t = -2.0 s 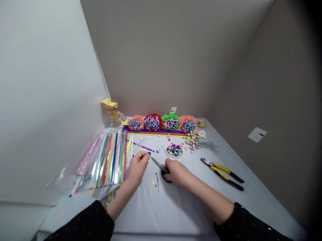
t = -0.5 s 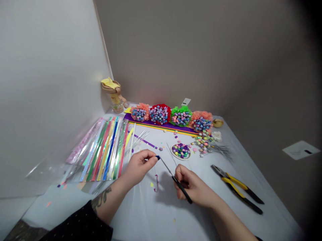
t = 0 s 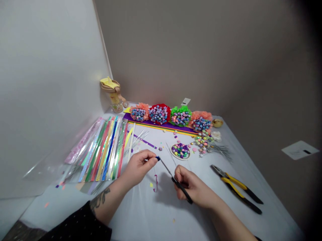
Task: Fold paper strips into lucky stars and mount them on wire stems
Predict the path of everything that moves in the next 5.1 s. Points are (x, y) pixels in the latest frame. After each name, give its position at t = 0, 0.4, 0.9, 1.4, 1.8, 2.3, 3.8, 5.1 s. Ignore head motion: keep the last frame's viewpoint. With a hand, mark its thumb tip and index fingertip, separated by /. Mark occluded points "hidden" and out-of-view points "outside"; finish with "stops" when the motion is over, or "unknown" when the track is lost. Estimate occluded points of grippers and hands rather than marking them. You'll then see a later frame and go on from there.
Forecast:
black-handled scissors: (174, 179) (173, 179) (174, 177) (168, 170) (169, 167) stops
shiny blue paper star: (158, 158) (158, 159) (158, 159) (160, 162) (172, 179) (172, 178) (171, 176) (170, 175)
left hand: (156, 159)/(155, 163) (156, 159)/(156, 163) (156, 160)/(155, 164) (159, 163)/(158, 166) (174, 182)/(169, 183) (172, 176)/(169, 179) (170, 173)/(167, 180) (167, 175)/(167, 179)
right hand: (173, 195)/(181, 182) (173, 196)/(182, 183) (173, 191)/(182, 181) (176, 178)/(173, 176) (174, 180)/(171, 177) (173, 173)/(172, 175) (171, 175)/(173, 179) (173, 174)/(175, 178)

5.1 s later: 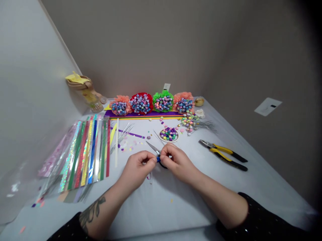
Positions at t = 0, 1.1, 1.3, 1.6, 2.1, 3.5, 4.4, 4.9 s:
left hand: (155, 160)/(156, 164) (155, 159)/(156, 164) (155, 159)/(156, 165) (155, 158)/(155, 165) (156, 157)/(155, 164) (154, 158)/(156, 162) (154, 158)/(158, 156) (154, 158)/(159, 157)

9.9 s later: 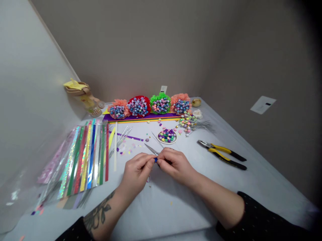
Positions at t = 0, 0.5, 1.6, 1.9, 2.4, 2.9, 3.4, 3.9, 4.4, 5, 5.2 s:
right hand: (160, 160)/(160, 167) (160, 160)/(161, 166) (159, 160)/(160, 168) (160, 161)/(159, 168) (160, 161)/(160, 168) (157, 158)/(159, 165) (158, 161)/(158, 167) (160, 162)/(160, 169) (159, 158)/(158, 163) (158, 159)/(154, 157) (159, 157)/(155, 158)

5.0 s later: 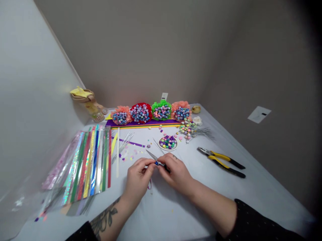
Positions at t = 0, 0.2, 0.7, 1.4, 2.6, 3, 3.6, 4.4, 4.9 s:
black-handled scissors: (156, 159) (156, 159) (158, 163) (136, 142) stops
thin silver wire stem: (159, 147) (159, 147) (159, 147) (156, 156) (151, 169) (142, 157) (151, 143) stops
yellow and black pliers: (218, 159) (218, 159) (218, 159) (218, 159) (218, 159) (214, 158) (216, 146) (167, 154) (167, 154)
left hand: (153, 165)/(156, 164) (154, 164)/(157, 163) (165, 178)/(169, 171) (149, 163)/(152, 159) (149, 160)/(149, 162) (142, 156)/(142, 157) (148, 146)/(152, 144) (143, 153)/(148, 143) (144, 152)/(149, 144)
right hand: (160, 166)/(156, 165) (161, 164)/(157, 165) (170, 149)/(170, 150) (159, 162)/(160, 167) (154, 170)/(155, 176) (211, 163)/(216, 161) (207, 154)/(198, 159) (167, 165)/(161, 158) (167, 165)/(162, 161)

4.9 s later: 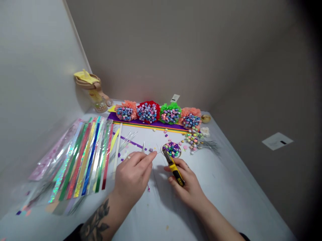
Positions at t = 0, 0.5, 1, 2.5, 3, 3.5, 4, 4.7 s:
thin silver wire stem: (159, 152) (156, 151) (158, 153) (157, 156) (157, 157) (158, 158) (159, 160) (159, 161)
left hand: (150, 162)/(156, 153) (148, 159)/(153, 152) (149, 161)/(154, 155) (150, 161)/(154, 159) (150, 163)/(155, 162) (150, 164)/(156, 162) stops
right hand: (170, 177)/(165, 171) (172, 177)/(167, 176) (171, 178)/(165, 171) (172, 174)/(169, 165) (174, 173)/(170, 166) (174, 171)/(171, 164) (175, 171)/(171, 167) (172, 181)/(165, 177)

